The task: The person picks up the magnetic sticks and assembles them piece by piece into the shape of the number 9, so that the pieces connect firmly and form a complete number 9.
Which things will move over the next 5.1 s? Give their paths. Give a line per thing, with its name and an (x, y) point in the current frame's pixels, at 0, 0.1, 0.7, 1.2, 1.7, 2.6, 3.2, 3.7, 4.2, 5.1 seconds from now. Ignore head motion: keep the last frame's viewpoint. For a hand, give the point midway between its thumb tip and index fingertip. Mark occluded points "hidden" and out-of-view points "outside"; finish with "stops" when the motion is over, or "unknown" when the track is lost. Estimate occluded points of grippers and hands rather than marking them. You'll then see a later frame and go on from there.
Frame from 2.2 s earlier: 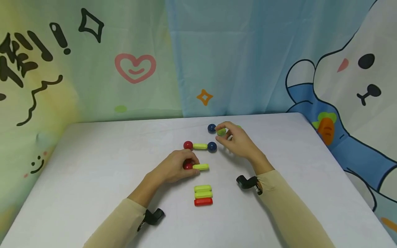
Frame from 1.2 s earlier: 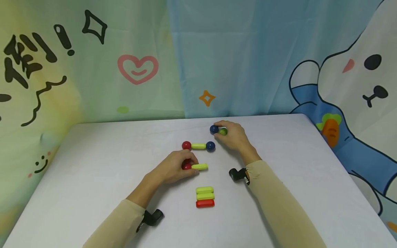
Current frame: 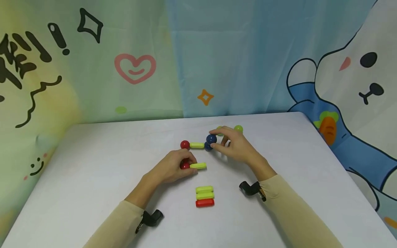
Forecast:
blue magnetic ball: (212, 139) (213, 144) (214, 165) (212, 168) stops
yellow magnetic stick: (204, 189) (204, 189) (204, 189) (204, 189) (204, 189) (204, 189) (211, 189) (227, 184) (225, 160) (212, 155)
right hand: (216, 140) (216, 145) (218, 164) (216, 167) (216, 167) (209, 184) (216, 188) (232, 184) (229, 160) (217, 155)

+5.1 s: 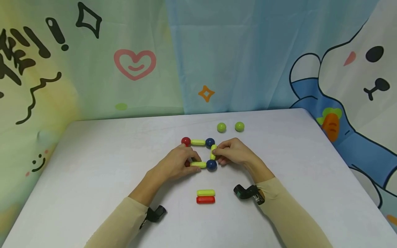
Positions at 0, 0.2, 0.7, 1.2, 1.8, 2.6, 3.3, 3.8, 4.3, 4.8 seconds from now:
yellow magnetic stick: (206, 192) (206, 192) (206, 192) (206, 192) (206, 192) (209, 190) (221, 186) (220, 178) (218, 176) (218, 175)
left hand: (205, 166) (205, 166) (205, 166) (196, 165) stops
right hand: (218, 152) (217, 153) (216, 153) (223, 155) (216, 174) (213, 189) (225, 182) (224, 175) (224, 171) (234, 144)

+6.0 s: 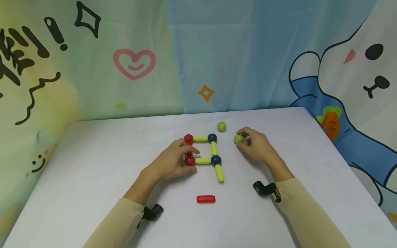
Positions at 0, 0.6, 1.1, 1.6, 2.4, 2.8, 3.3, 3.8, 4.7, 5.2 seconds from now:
green magnetic ball: (239, 139) (238, 159) (236, 176) (228, 188) (220, 187) (222, 186) (221, 186) hidden hidden hidden
left hand: (202, 161) (215, 165) (222, 168) (223, 170) (222, 170) (221, 164) (212, 147) (214, 131) (229, 126) (227, 123)
right hand: (242, 138) (241, 158) (238, 175) (233, 187) (226, 186) (227, 184) (223, 182) (208, 196) (210, 205) (208, 205)

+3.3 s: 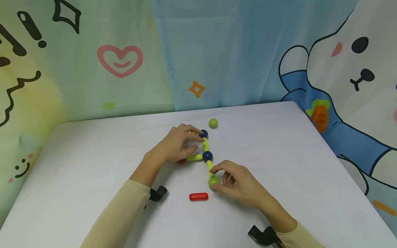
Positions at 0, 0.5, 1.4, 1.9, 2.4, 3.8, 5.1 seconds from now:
green magnetic ball: (213, 123) (213, 123) (214, 123) (211, 118) (197, 125) (180, 185) (181, 188)
red magnetic stick: (198, 197) (198, 197) (202, 201) (198, 202) (195, 188) stops
left hand: (204, 145) (206, 128) (221, 122) (219, 119) (204, 126) (186, 185) (191, 187)
right hand: (216, 179) (201, 193) (203, 202) (201, 202) (198, 189) (208, 182) (210, 184)

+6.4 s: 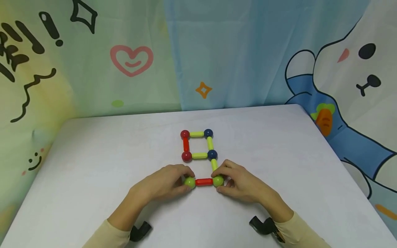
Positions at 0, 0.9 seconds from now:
left hand: (197, 182) (189, 161)
right hand: (219, 182) (218, 151)

